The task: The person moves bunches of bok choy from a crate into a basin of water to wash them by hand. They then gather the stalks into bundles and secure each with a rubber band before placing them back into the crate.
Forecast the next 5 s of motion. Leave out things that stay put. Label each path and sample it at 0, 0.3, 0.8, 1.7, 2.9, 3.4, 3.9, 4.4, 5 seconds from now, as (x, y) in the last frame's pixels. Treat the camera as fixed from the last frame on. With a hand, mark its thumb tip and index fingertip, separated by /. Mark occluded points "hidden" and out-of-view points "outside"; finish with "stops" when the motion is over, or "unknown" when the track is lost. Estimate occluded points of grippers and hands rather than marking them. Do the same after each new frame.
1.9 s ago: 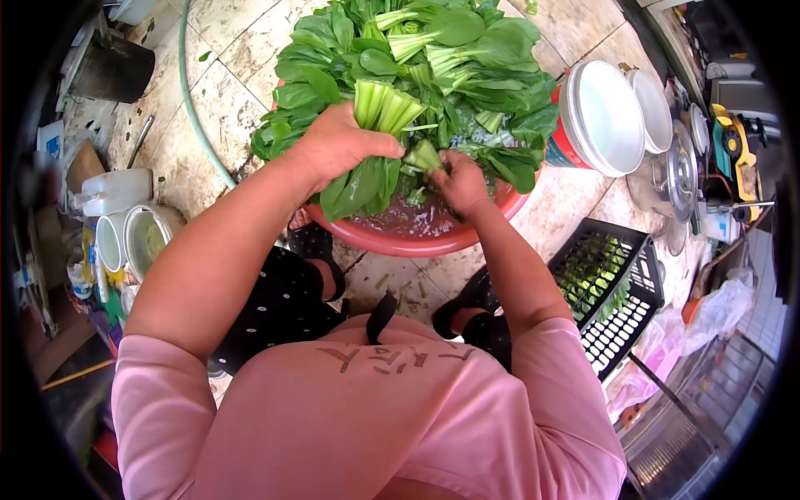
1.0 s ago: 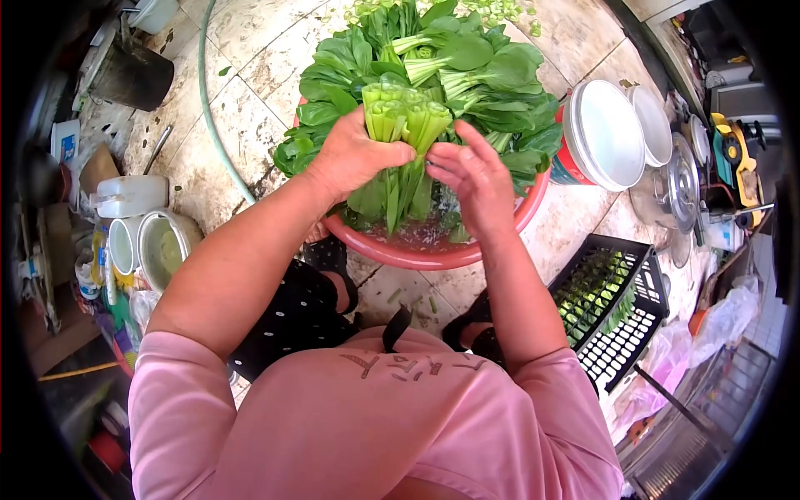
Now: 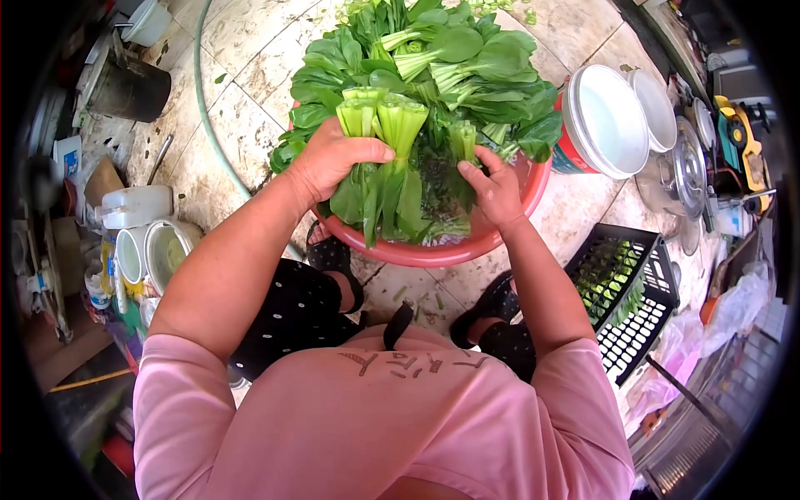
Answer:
large bunch of bok choy: (381, 157) (405, 174) (407, 180) (532, 245) (595, 324) (595, 318) (603, 303) stops
left hand: (390, 152)/(399, 126) (409, 168)/(418, 137) (417, 173)/(421, 134) (482, 288)/(541, 140) (386, 226)/(413, 162) (427, 262)/(452, 208) (413, 220)/(435, 173) (374, 205)/(389, 171) (409, 228)/(428, 176)
right hand: (461, 166)/(462, 150) (428, 165)/(425, 139) (412, 198)/(415, 147) (504, 255)/(570, 180) (584, 327)/(603, 302) (587, 323)/(603, 295) (623, 304)/(632, 284) (432, 237)/(433, 218) (423, 212)/(440, 198)

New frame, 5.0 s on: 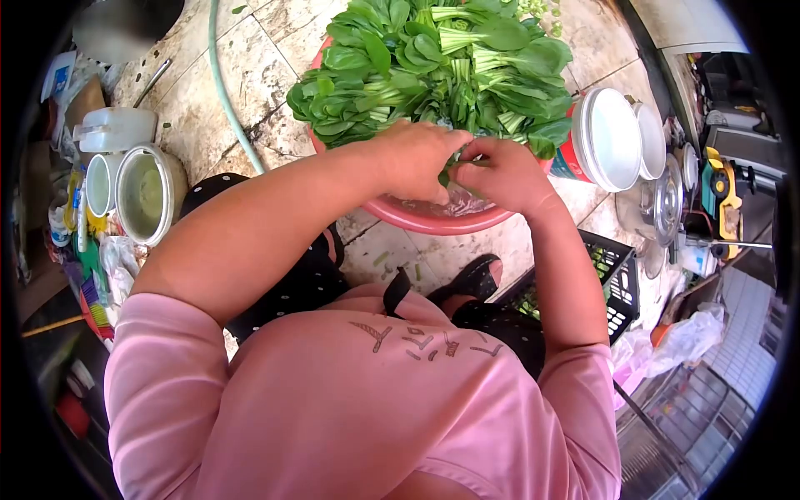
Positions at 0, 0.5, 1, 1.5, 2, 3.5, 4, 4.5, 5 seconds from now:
large bunch of bok choy: (442, 172) (397, 64) (399, 75) (395, 102) (421, 141) (407, 125) (418, 125) (415, 120) (420, 128)
left hand: (438, 186)/(464, 142) (411, 46)/(404, 48) (409, 60)/(406, 60) (433, 97)/(422, 94) (443, 136)/(440, 128) (435, 120)/(429, 110) (447, 132)/(441, 107) (439, 130)/(433, 100) (444, 138)/(443, 111)
right hand: (457, 174)/(468, 165) (407, 110)/(422, 90) (456, 162)/(463, 151) (444, 161)/(459, 157) (429, 152)/(435, 140) (462, 167)/(469, 154) (459, 146)/(457, 123) (443, 171)/(453, 169) (438, 165)/(434, 167)

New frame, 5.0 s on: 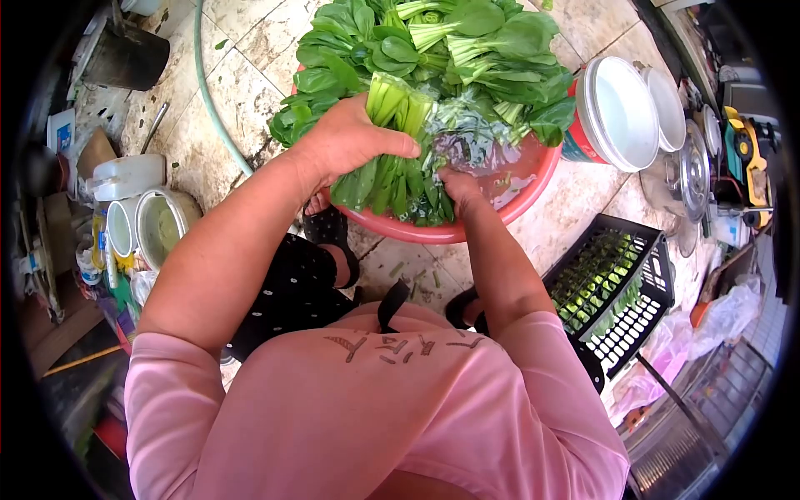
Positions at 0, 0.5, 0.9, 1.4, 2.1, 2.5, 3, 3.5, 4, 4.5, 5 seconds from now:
large bunch of bok choy: (388, 142) (395, 157) (415, 143) (397, 140) (396, 122) (405, 118) (386, 125) (416, 137) (404, 168) (453, 191) (655, 272)
left hand: (413, 150)/(412, 118) (420, 170)/(426, 135) (439, 162)/(445, 118) (424, 157)/(412, 100) (420, 139)/(417, 89) (434, 138)/(421, 91) (415, 134)/(400, 92) (432, 155)/(420, 95) (423, 145)/(424, 123) (472, 207)/(483, 155) (494, 229)/(506, 159)
right hand: (438, 169)/(437, 171) (471, 154)/(482, 152) (462, 159)/(460, 121) (398, 201)/(440, 118) (526, 128)/(523, 122) (472, 186)/(469, 174) (446, 174)/(454, 150) (447, 131)/(447, 111) (378, 192)/(427, 121) (425, 200)/(492, 131) (645, 307)/(707, 268)

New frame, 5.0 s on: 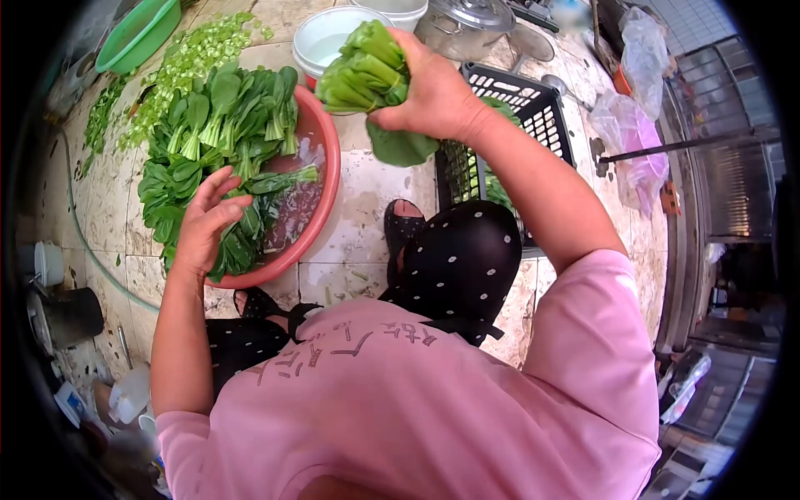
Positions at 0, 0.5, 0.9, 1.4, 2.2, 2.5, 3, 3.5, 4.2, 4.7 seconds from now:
large bunch of bok choy: (378, 90) (521, 216) (500, 224) (505, 191) hidden hidden hidden hidden hidden hidden
large bunch of bok choy: hidden hidden hidden hidden hidden (244, 210) (215, 205) (156, 218) (216, 227) (181, 218)
left hand: (233, 205)/(228, 168) (246, 236)/(238, 214) (255, 257)/(244, 237) (249, 235)/(247, 220) (211, 227)/(208, 205) (213, 236)/(210, 215) (218, 220)/(212, 202) (147, 206)/(155, 199) (209, 213)/(215, 214) (179, 205)/(183, 200)
right hand: (377, 115)/(384, 32) (523, 234)/(508, 194) (496, 245)/(472, 211) (484, 233)/(475, 213) (300, 199)/(291, 175) (294, 202)/(300, 189) (203, 164)/(216, 187) (256, 208)/(267, 193) (224, 225)/(224, 213) (240, 174)/(263, 165)

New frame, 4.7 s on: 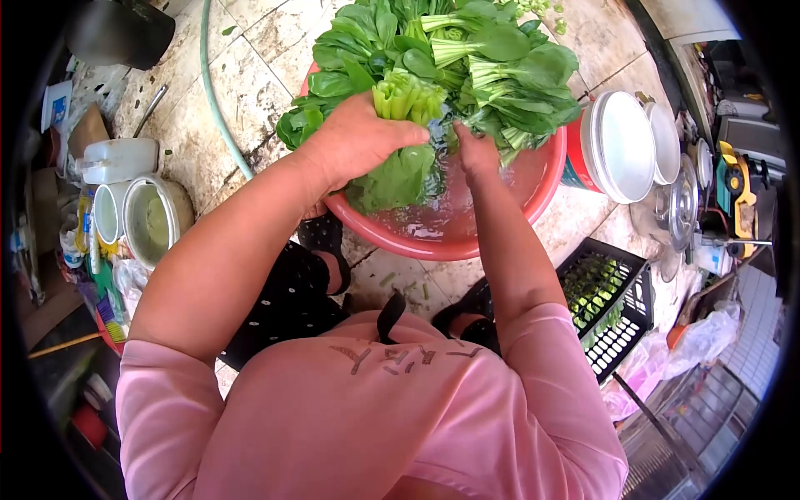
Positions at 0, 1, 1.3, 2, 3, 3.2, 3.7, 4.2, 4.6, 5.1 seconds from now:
large bunch of bok choy: (400, 137) (436, 166) (457, 198) (398, 124) (424, 180) (421, 178) (393, 147) (347, 163) (345, 222) (358, 208)
small bok choy bundle: hidden hidden hidden hidden hidden hidden (480, 172) (458, 148) (379, 31) (384, 39)
left hand: (423, 133)/(418, 117) (432, 174)/(436, 140) (437, 227)/(462, 173) (414, 122)/(410, 101) (438, 202)/(452, 160) (431, 197)/(453, 155) (400, 159)/(426, 114) (340, 209)/(388, 145) (336, 260)/(380, 224) (346, 242)/(378, 202)
right hand: (453, 127)/(469, 138) (460, 213)/(466, 220) (472, 210)/(460, 213) (476, 150)/(472, 134) (448, 170)/(451, 162) (456, 169)/(456, 164) (514, 150)/(493, 141) (493, 123)/(470, 117) (424, 38)/(413, 47) (495, 166)/(492, 162)

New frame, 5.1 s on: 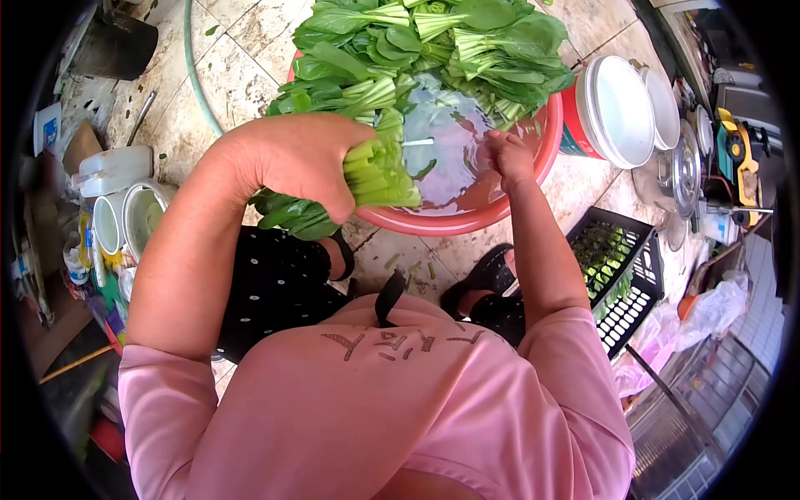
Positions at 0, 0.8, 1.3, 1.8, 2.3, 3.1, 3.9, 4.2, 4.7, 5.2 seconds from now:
large bunch of bok choy: (348, 181) (374, 110) (402, 143) (406, 114) (393, 141) (408, 149) (363, 131) (367, 97) (389, 94) (408, 116)
small bok choy bundle: hidden hidden (461, 132) (483, 175) (483, 175) (483, 175) (483, 175) (483, 175) (454, 180) (493, 163)
left hand: (337, 217)/(368, 175) (396, 135)/(404, 93) (418, 167)/(429, 119) (412, 136)/(423, 87) (378, 149)/(420, 105) (341, 124)/(441, 120) (304, 131)/(356, 87) (282, 108)/(351, 49) (357, 88)/(392, 51) (421, 127)/(428, 84)
right hand: (491, 136)/(488, 133) (448, 115)/(445, 132) (451, 135)/(463, 129) (495, 112)/(489, 102) (451, 132)/(429, 97) (572, 148)/(577, 137) (445, 229)/(449, 201) (470, 153)/(464, 140) (487, 184)/(487, 175) (507, 177)/(498, 138)

